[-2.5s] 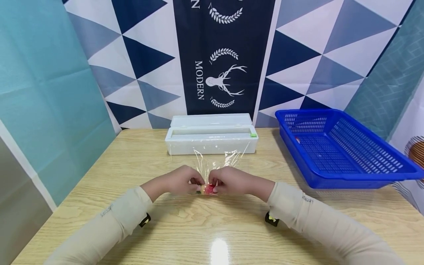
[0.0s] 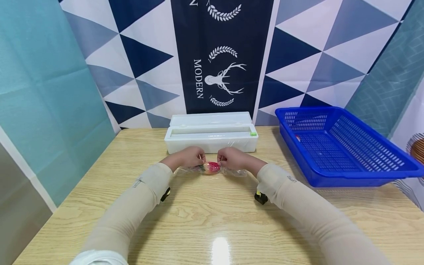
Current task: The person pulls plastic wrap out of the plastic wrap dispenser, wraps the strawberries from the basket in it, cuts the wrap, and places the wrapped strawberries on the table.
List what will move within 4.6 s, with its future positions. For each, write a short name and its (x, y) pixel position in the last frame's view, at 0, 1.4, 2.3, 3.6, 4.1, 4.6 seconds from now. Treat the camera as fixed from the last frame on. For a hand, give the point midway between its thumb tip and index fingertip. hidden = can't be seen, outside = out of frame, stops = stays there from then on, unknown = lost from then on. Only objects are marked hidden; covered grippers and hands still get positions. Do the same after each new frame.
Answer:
clear plastic wrap sheet: (212, 162) (209, 162) (211, 162) (216, 161) (232, 166) (232, 166)
left hand: (210, 163) (185, 161) (186, 165) (183, 167) (217, 154) (246, 137)

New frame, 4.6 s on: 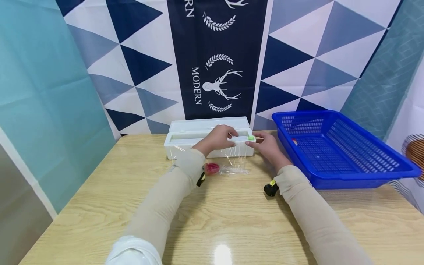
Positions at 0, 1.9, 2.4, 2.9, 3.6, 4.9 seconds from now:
left hand: (244, 141) (245, 139) (242, 139) (240, 139) (233, 139) (220, 140)

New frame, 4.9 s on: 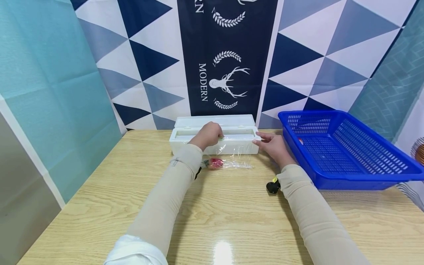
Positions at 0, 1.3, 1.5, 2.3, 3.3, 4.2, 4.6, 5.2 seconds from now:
left hand: (226, 137) (220, 137) (220, 137) (216, 136) (205, 137) (201, 137) stops

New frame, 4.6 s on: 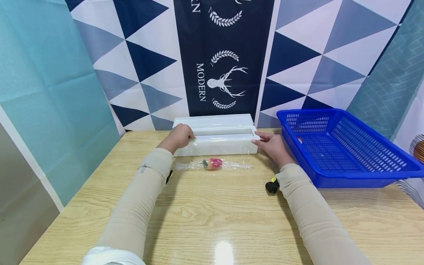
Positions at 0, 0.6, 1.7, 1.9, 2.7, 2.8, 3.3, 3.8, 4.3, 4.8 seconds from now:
left hand: (199, 138) (198, 137) (196, 138) (196, 138) (193, 138) (193, 138) (190, 138) (186, 138) (183, 138) (181, 139)

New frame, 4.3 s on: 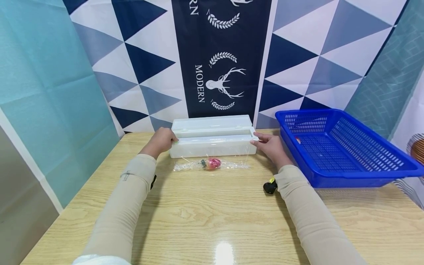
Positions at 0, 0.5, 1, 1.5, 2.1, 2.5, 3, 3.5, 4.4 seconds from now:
left hand: (182, 139) (180, 140) (178, 140) (182, 138) (198, 143) (190, 146) (188, 159) (187, 171) (204, 162)
right hand: (260, 136) (260, 136) (260, 136) (258, 136) (260, 139) (260, 141) (261, 154) (263, 167) (247, 158)

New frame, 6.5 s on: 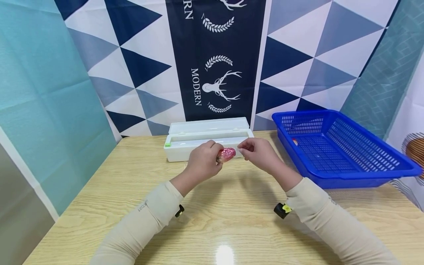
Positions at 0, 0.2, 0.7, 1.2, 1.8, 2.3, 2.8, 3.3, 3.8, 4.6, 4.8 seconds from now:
red strawberry: (227, 155) (229, 153) (231, 152) (234, 154) (240, 149) (237, 149) (235, 151) (233, 154) (234, 156) (232, 158) (232, 160)
left hand: (228, 156) (230, 155) (234, 154) (237, 155) (229, 152) (225, 150) (233, 149) (238, 151) (241, 155) (241, 159) (241, 160)

